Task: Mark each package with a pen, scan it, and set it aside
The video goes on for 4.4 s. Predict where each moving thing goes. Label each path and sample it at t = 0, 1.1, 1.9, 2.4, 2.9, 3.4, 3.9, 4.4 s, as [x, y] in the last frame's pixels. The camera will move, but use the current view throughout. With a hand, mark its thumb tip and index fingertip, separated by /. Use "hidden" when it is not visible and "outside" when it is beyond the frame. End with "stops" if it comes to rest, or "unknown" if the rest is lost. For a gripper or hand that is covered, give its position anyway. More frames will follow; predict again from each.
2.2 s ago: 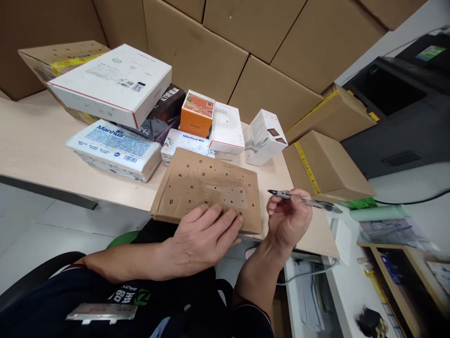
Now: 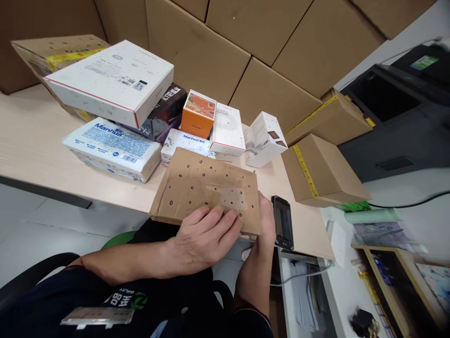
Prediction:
black handheld scanner: [283, 223] [283, 220] [269, 219] [269, 218] [266, 217] [265, 215] [286, 216] [286, 220]
left hand: [233, 227]/[240, 219] [233, 226]/[242, 218] [238, 223]/[241, 199] [240, 224]/[242, 197] [239, 223]/[242, 197] [239, 223]/[242, 198] [240, 223]/[243, 202] [236, 227]/[240, 212]
right hand: [249, 197]/[246, 199] [272, 226]/[300, 225] [245, 231]/[289, 219] [244, 230]/[288, 217] [245, 231]/[289, 217] [245, 231]/[290, 217] [266, 227]/[311, 225] [274, 223]/[303, 224]

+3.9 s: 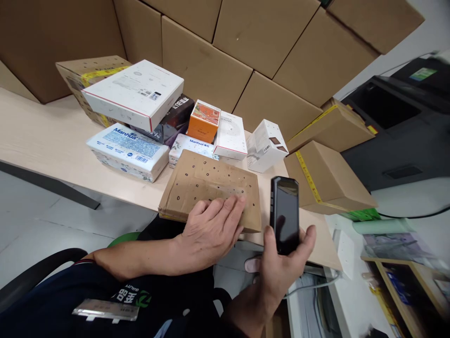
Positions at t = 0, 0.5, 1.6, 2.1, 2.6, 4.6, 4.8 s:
brown dotted cardboard box: [211, 191] [211, 190] [215, 214] [365, 177] [299, 167] [292, 168] [292, 168]
black handheld scanner: [285, 215] [288, 223] stops
white power bank box: [231, 135] [231, 135] [231, 135] [231, 135] [231, 135] [204, 199] [203, 200]
left hand: [240, 220]/[243, 199] [237, 224]/[241, 209] [224, 269]/[234, 262] [217, 217]/[229, 214] [218, 213]/[225, 210] [167, 188]/[173, 175] [180, 192]/[175, 173]
right hand: [266, 227]/[312, 226] [276, 227]/[306, 229] [238, 283]/[253, 221] [313, 208]/[394, 212] [297, 177]/[323, 176] [233, 221]/[233, 201] [229, 225]/[235, 204]

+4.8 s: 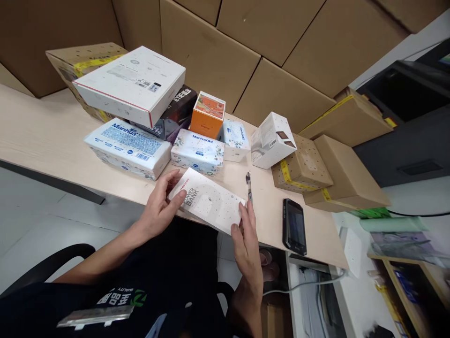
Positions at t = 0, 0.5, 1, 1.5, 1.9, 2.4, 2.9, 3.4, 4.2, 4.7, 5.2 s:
black pen: [249, 187] [249, 187] [249, 187] [249, 187] [251, 187] [272, 205] [266, 201] [264, 200] [261, 194] [254, 195] [254, 195]
white power bank box: [207, 200] [219, 186] [217, 194] [218, 196] [216, 196] stops
left hand: [183, 191]/[178, 170] [180, 188]/[175, 162] [174, 188]/[182, 176] [186, 195]/[193, 192] [211, 219]/[219, 222] [233, 224]/[240, 216] stops
right hand: [234, 225]/[241, 203] [251, 220]/[264, 201] [249, 220]/[258, 205] [257, 208]/[257, 202] [251, 195]/[253, 200] [258, 197]/[254, 197] [249, 194]/[244, 198] [248, 193]/[244, 197] [255, 199]/[259, 199] [279, 216]/[304, 218] [281, 228]/[308, 229]

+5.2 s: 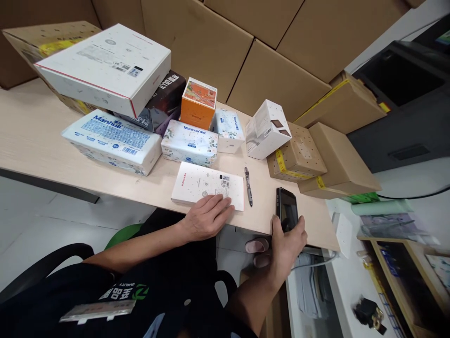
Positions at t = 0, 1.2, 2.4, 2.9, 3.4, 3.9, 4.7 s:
black handheld scanner: [288, 210] [236, 200] [236, 201] [236, 201] [236, 200] [284, 211] [286, 212]
white power bank box: [208, 187] [200, 181] [200, 180] [200, 180] [199, 180] [208, 185] [220, 199]
left hand: [225, 216]/[234, 208] [217, 204]/[221, 187] [216, 203]/[225, 186] [217, 203]/[225, 185] [217, 202]/[222, 187] [217, 205]/[223, 195] [209, 218]/[218, 215]
right hand: [276, 217]/[302, 217] [226, 216]/[258, 200] [222, 216]/[254, 202] [222, 216]/[254, 202] [223, 216]/[255, 203] [271, 217]/[307, 216] [237, 228]/[249, 201]

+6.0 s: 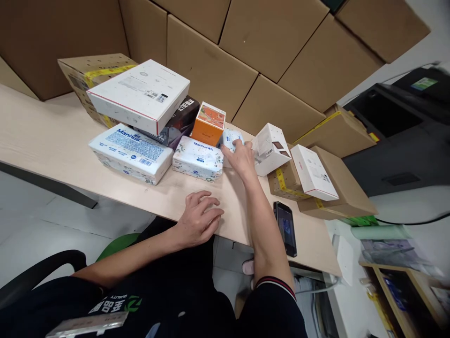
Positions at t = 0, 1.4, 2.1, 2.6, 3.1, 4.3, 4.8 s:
black pen: [253, 201] [253, 201] [253, 201] [253, 201] hidden [259, 203] [297, 222]
blue and white tissue pack: [233, 142] [252, 187] [231, 203] [230, 196] [227, 199] [227, 203] [230, 200]
left hand: [215, 216]/[223, 214] [210, 204]/[214, 190] [207, 202]/[208, 187] [202, 195]/[206, 179] [196, 201]/[200, 197] [208, 201]/[206, 180] [210, 217]/[209, 194]
right hand: [224, 146]/[234, 143] [251, 208]/[266, 184] [244, 220]/[253, 203] [255, 216]/[251, 202] [260, 226]/[251, 216] [255, 211]/[252, 212] [293, 223]/[288, 223]

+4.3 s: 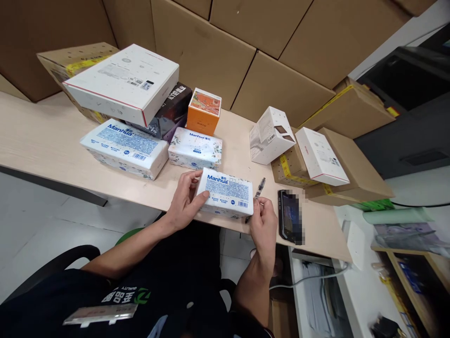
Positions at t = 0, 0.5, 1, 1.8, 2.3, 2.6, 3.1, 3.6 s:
black pen: [259, 192] [300, 210] [308, 215] [268, 195] [265, 195] [265, 196] [310, 213] [246, 177]
left hand: [206, 193]/[203, 172] [209, 209]/[206, 186] [220, 210]/[225, 197] [218, 204]/[222, 191] [219, 204]/[222, 192] [218, 204]/[222, 192] [218, 203]/[220, 194] [215, 205]/[218, 198]
right hand: [257, 201]/[254, 202] [296, 211]/[292, 211] [309, 207]/[274, 197] [237, 186]/[235, 188] [236, 186]/[234, 190] [236, 186]/[233, 189] [283, 194]/[278, 196] [252, 195]/[252, 198]

